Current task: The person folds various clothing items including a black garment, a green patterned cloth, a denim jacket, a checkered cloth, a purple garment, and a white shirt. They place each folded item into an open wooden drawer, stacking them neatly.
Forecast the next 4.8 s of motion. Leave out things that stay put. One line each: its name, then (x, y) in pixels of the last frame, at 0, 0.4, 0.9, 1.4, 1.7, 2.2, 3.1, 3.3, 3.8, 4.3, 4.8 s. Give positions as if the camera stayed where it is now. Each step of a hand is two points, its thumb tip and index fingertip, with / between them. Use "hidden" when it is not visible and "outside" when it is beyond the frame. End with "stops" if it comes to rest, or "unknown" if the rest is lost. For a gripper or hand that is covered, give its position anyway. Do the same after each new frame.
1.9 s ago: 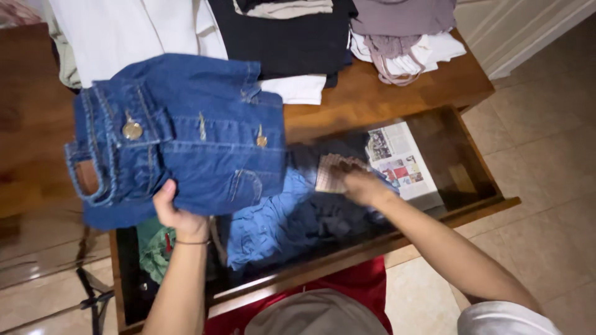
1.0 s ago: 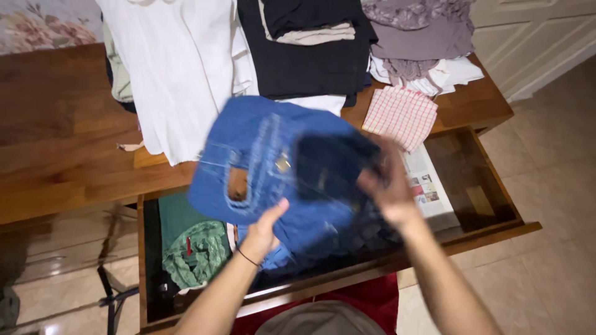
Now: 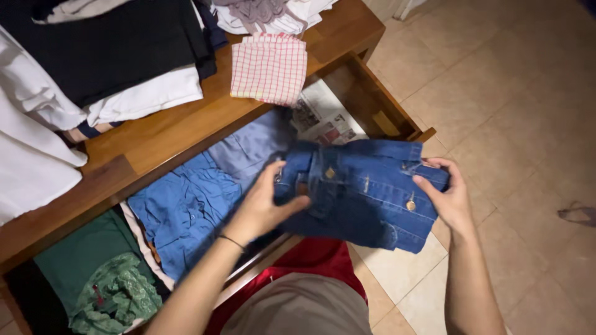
blue denim jacket: (359, 194) (364, 193) (358, 166) (357, 174) (367, 162) (361, 177) (355, 169) (354, 177) (352, 174) (356, 178) (363, 193)
left hand: (307, 203)/(281, 160) (319, 174)/(298, 157) (324, 189)/(339, 160) (319, 183)/(329, 157) (319, 182)/(327, 155) (321, 183)/(327, 154) (320, 186)/(322, 157) (320, 187)/(321, 155) (318, 186)/(318, 154) (320, 189)/(325, 157) (312, 191)/(303, 162)
right hand: (415, 179)/(428, 161) (419, 183)/(430, 163) (338, 210)/(356, 174) (441, 194)/(464, 181) (324, 187)/(330, 156) (445, 208)/(426, 198) (345, 200)/(352, 167) (404, 191)/(413, 170) (379, 186)/(391, 160) (439, 212)/(436, 204) (424, 213)/(414, 204)

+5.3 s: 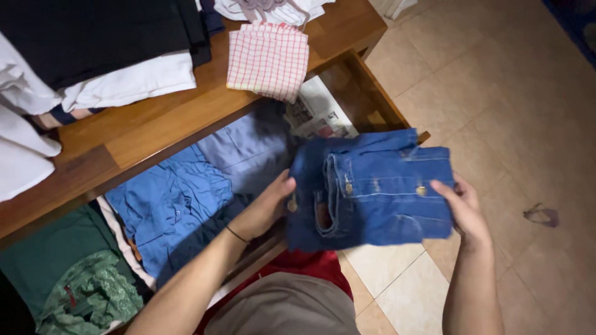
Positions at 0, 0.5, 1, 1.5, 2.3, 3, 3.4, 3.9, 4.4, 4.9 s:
blue denim jacket: (371, 192) (357, 174) (356, 178) (361, 178) (367, 177) (362, 173) (358, 171) (355, 182) stops
left hand: (297, 178)/(311, 169) (290, 183)/(295, 170) (291, 183)/(295, 173) (288, 167)/(268, 134) (333, 263)/(336, 199) (339, 246)/(326, 183) (320, 199)/(274, 151) (318, 201)/(299, 158) (318, 201)/(300, 161) (313, 197)/(297, 160)
right hand: (434, 184)/(432, 171) (328, 225)/(361, 164) (346, 213)/(363, 176) (314, 215)/(322, 171) (319, 211)/(330, 170) (317, 212)/(326, 170) (321, 212)/(330, 173) (370, 190)/(368, 157) (303, 217)/(299, 175) (410, 171)/(417, 145)

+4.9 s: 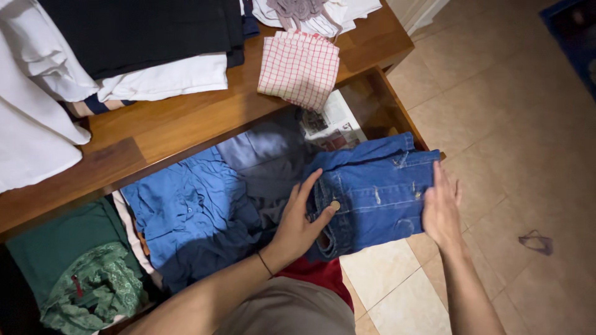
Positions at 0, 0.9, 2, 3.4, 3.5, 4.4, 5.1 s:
right hand: (428, 188)/(436, 163) (382, 193)/(385, 189) (378, 207)/(386, 196) (333, 199)/(340, 166) (339, 202)/(347, 168) (331, 227)/(342, 184) (383, 208)/(401, 176)

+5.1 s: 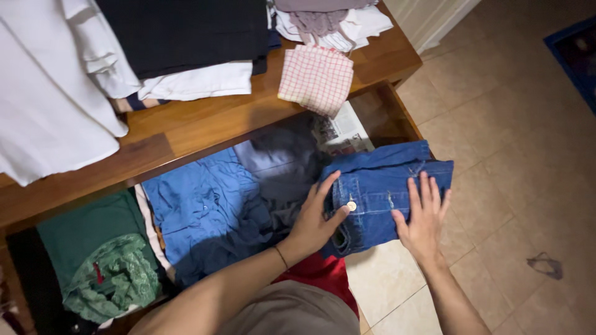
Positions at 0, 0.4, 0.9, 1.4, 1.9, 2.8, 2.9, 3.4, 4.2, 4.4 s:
blue denim jacket: (384, 197) (385, 198) (390, 198) (437, 263) (518, 268) (397, 191) (391, 160) (361, 147) (353, 152) (356, 153)
left hand: (347, 209)/(337, 171) (348, 207)/(336, 170) (353, 211)/(333, 168) outside/(437, 331) outside/(513, 305) (337, 155)/(320, 144) (334, 136)/(323, 124) (322, 113)/(313, 99) (336, 120)/(336, 107) (347, 146)/(356, 130)
right hand: (393, 211)/(412, 180) (435, 196)/(463, 182) (382, 200)/(398, 166) (532, 275)/(473, 234) (452, 275)/(444, 260) (454, 189)/(448, 182) (441, 160)/(441, 150) (382, 159)/(395, 141) (376, 163)/(372, 157) (380, 164)/(373, 159)

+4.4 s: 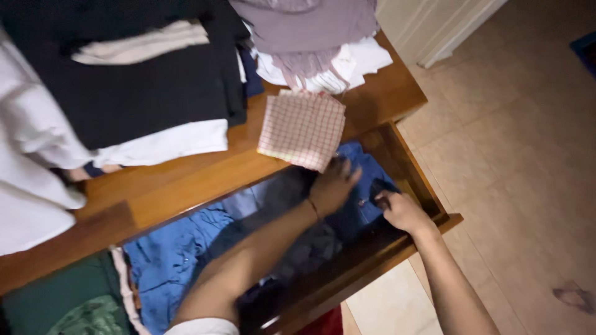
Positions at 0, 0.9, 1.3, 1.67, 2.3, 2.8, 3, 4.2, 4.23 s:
red and white checkered cloth: (302, 128) (287, 120) (281, 122) (295, 127) (292, 121) (293, 124) (288, 120) stops
purple lace garment: (309, 28) (309, 28) (309, 28) (309, 28) (336, 6) (345, 16) outside (314, 261) (313, 266)
left hand: (348, 184)/(358, 168) (287, 166)/(277, 147) (294, 167)/(283, 141) (304, 98)/(295, 83) (304, 4)/outside (320, 16)/outside outside (270, 303)/(264, 244) (272, 308)/(266, 256)
right hand: (386, 204)/(378, 197) (295, 145)/(294, 131) (298, 141)/(295, 126) (314, 128)/(310, 116) (326, 121)/(320, 119) (326, 122)/(321, 120) (337, 120)/(331, 110) (336, 257)/(337, 226) (333, 258)/(334, 226)

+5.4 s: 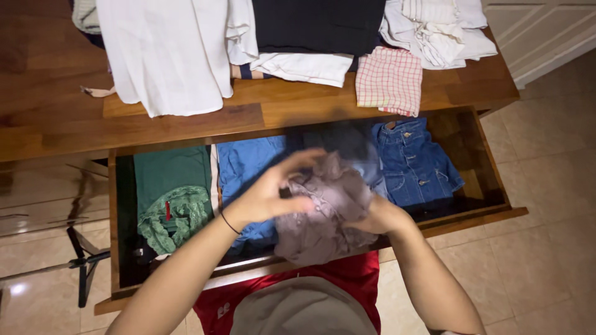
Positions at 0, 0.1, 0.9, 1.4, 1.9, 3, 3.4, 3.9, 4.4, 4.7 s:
purple lace garment: (326, 209) (327, 217) (324, 205) (409, 165) (449, 162) (427, 155) (426, 163) (422, 167) (418, 159) (436, 151)
left hand: (309, 204)/(317, 153) (319, 217)/(325, 176) (316, 188)/(313, 167) (366, 220)/(368, 190) (424, 206)/(425, 198) (400, 155)/(399, 129) (392, 153)/(393, 134) (394, 152)/(398, 131) (400, 172)/(404, 143) (425, 178)/(436, 151)
right hand: (343, 227)/(331, 182) (338, 225)/(326, 182) (334, 216)/(331, 168) (436, 168)/(422, 158) (462, 144)/(454, 142) (433, 159)/(438, 144) (424, 145)/(432, 117) (410, 155)/(417, 125) (438, 179)/(438, 178) (478, 124)/(479, 120)

